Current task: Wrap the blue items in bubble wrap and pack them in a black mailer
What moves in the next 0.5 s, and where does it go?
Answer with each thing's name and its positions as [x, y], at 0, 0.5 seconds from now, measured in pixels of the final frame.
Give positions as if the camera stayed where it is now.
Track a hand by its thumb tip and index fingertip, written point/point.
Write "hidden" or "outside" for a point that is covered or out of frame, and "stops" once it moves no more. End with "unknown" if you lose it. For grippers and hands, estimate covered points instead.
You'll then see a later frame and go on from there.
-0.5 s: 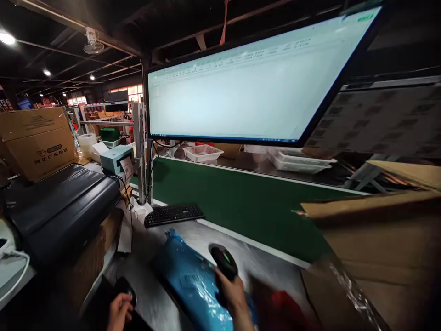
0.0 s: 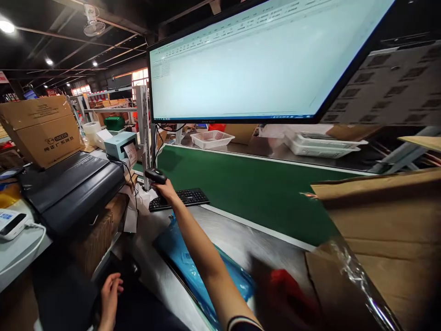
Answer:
black handheld barcode scanner: [156, 177] outside
left hand: [116, 277]/[123, 276] [144, 276]/[147, 270]
right hand: [149, 183]/[153, 182] [258, 330]/[269, 328]

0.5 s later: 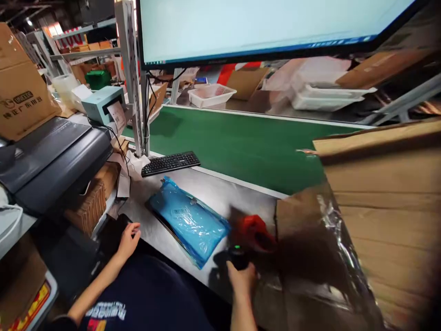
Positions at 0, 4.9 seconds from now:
left hand: [139, 231]/[141, 226] [179, 253]/[177, 250]
right hand: [230, 254]/[238, 251] [200, 272]/[199, 263]

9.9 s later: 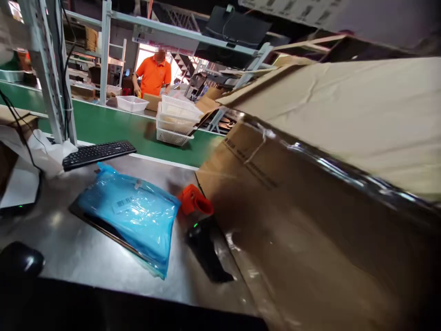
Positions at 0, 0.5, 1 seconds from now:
clear bubble wrap sheet: hidden [96, 309] [123, 227]

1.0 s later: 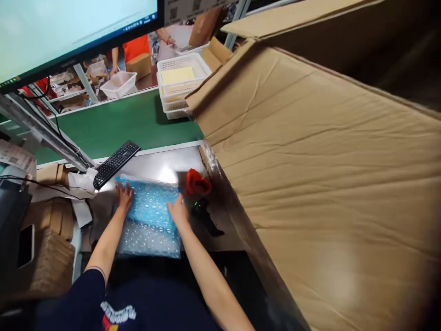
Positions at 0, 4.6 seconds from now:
blue items in plastic bags: [150, 202] [144, 172]
clear bubble wrap sheet: [150, 221] [128, 175]
right hand: [169, 202]/[179, 193] [121, 167]/[125, 169]

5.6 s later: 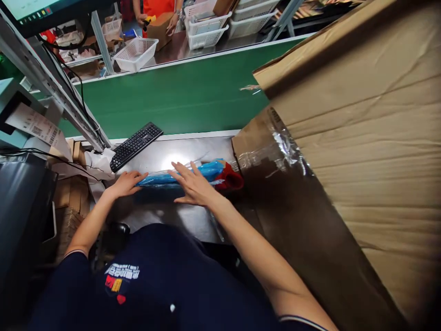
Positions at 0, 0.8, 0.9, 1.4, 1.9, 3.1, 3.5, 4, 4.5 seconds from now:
blue items in plastic bags: [179, 176] [182, 166] [181, 162] [174, 182] [188, 195] [186, 221] [189, 221] [191, 216] [191, 206]
clear bubble wrap sheet: [171, 175] [175, 163] [174, 160] [171, 178] [182, 192] [179, 212] [184, 210] [187, 207] [187, 199]
left hand: [140, 186]/[148, 174] [139, 172]/[143, 167] [140, 170]/[144, 163] [146, 198]/[152, 190] [140, 192]/[146, 187] [137, 202]/[140, 201] [131, 212]/[131, 204] [136, 219]/[137, 218] [137, 202]/[137, 205]
right hand: [174, 196]/[165, 173] [193, 170]/[183, 158] [197, 167]/[187, 154] [193, 197]/[185, 188] [207, 198]/[190, 194] [196, 233]/[177, 211] [156, 225]/[152, 208] [156, 216]/[149, 210] [149, 215]/[144, 202]

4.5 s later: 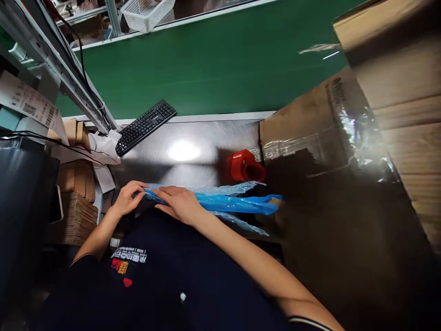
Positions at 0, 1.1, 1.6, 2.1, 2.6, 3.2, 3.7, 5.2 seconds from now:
blue items in plastic bags: [205, 201] [207, 198] [206, 198] [206, 198] [209, 195] [207, 189] [205, 191] [191, 137]
clear bubble wrap sheet: [201, 193] [201, 189] [198, 189] [200, 187] [202, 188] [202, 186] [199, 186] [188, 129]
left hand: [144, 193]/[144, 196] [149, 177]/[147, 182] [149, 183]/[147, 184] [153, 170]/[147, 173] [153, 192]/[154, 186] [154, 191]/[156, 188] [152, 199]/[150, 200] [167, 156]/[165, 156]
right hand: [157, 207]/[152, 192] [161, 197]/[157, 193] [162, 198]/[158, 195] [158, 199]/[158, 196] [161, 197]/[160, 197] [162, 188]/[164, 188] [162, 192]/[165, 193] [179, 151]/[178, 153]

